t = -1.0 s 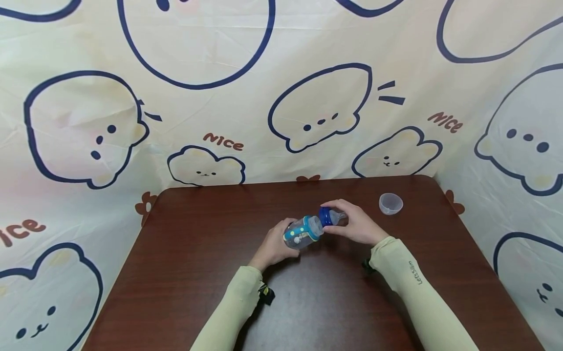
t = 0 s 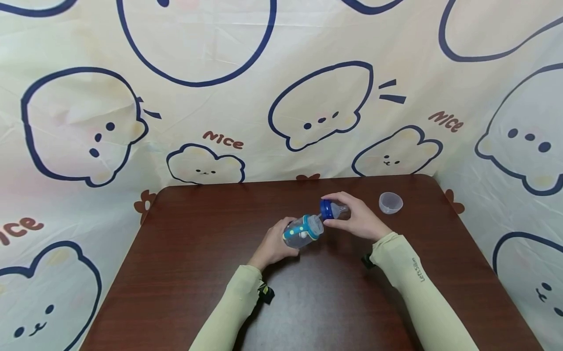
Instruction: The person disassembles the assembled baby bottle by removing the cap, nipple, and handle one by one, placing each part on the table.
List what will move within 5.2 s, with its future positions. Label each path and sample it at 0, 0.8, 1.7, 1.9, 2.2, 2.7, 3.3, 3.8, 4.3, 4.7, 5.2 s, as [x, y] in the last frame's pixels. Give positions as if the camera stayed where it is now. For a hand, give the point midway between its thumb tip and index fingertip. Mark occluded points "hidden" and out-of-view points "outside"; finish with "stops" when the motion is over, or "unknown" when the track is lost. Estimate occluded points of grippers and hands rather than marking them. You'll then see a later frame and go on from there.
blue nipple collar with straw: [330, 210] [333, 204] [338, 196] [340, 195] [344, 194] [350, 188] [356, 183] [355, 179] [344, 177] [332, 176] [338, 181]
right hand: [318, 210] [322, 204] [327, 196] [329, 195] [333, 193] [339, 188] [346, 182] [346, 177] [335, 174] [324, 175] [329, 180]

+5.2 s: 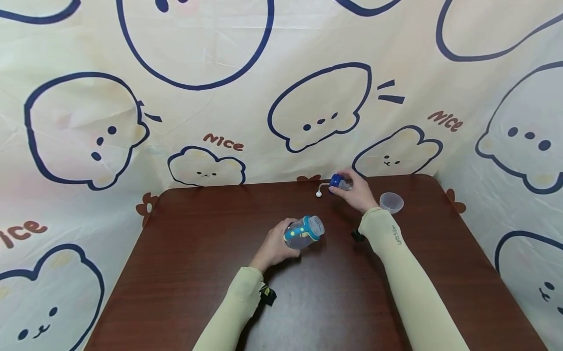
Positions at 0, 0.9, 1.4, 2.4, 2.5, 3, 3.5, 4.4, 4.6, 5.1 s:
blue nipple collar with straw: [338, 181] [344, 188] [346, 192] [345, 196] [345, 196] [345, 198] [345, 199] [347, 198] stops
right hand: [329, 180] [336, 187] [338, 190] [336, 195] [336, 196] [336, 197] [336, 197] [338, 197] stops

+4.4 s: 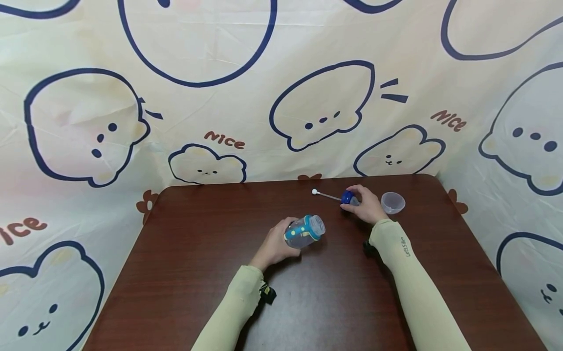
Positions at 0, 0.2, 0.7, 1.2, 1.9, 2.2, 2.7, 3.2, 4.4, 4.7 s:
right hand: [340, 197] [341, 197] [343, 198] [343, 198] [347, 200] [347, 200] [347, 199] [348, 200] [337, 194] [323, 199]

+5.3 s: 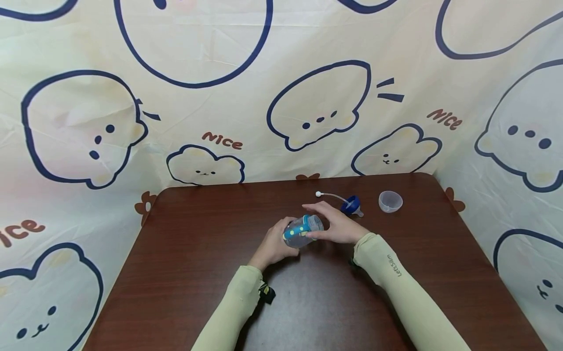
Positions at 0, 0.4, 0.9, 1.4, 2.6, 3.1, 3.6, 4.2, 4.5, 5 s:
teal and yellow bottle handle ring: [304, 227] [304, 227] [304, 227] [307, 225] [321, 217] [330, 213] [337, 208] [349, 200] [356, 196] [366, 190]
right hand: [299, 220] [295, 226] [297, 227] [300, 225] [311, 217] [319, 212] [327, 207] [339, 199] [347, 195] [358, 188]

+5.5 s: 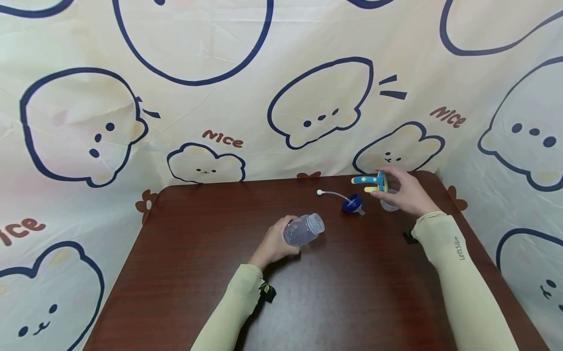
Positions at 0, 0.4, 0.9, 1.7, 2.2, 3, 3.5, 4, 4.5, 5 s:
teal and yellow bottle handle ring: [376, 182] [382, 180] [393, 177] [409, 183] [414, 192] [415, 203] [417, 207] [418, 210] stops
right hand: [368, 181] [374, 178] [386, 175] [401, 181] [407, 189] [406, 200] [407, 206] [408, 210] stops

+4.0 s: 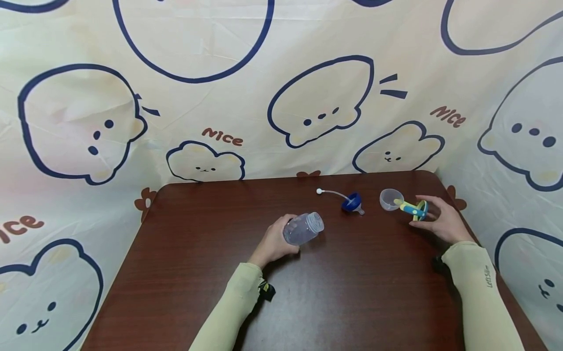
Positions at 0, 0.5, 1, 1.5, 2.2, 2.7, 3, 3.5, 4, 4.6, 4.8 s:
right hand: [407, 209] [408, 211] [409, 212] [411, 210] [412, 209] [413, 210] [413, 211] [412, 211] [412, 211] [416, 206] [418, 200]

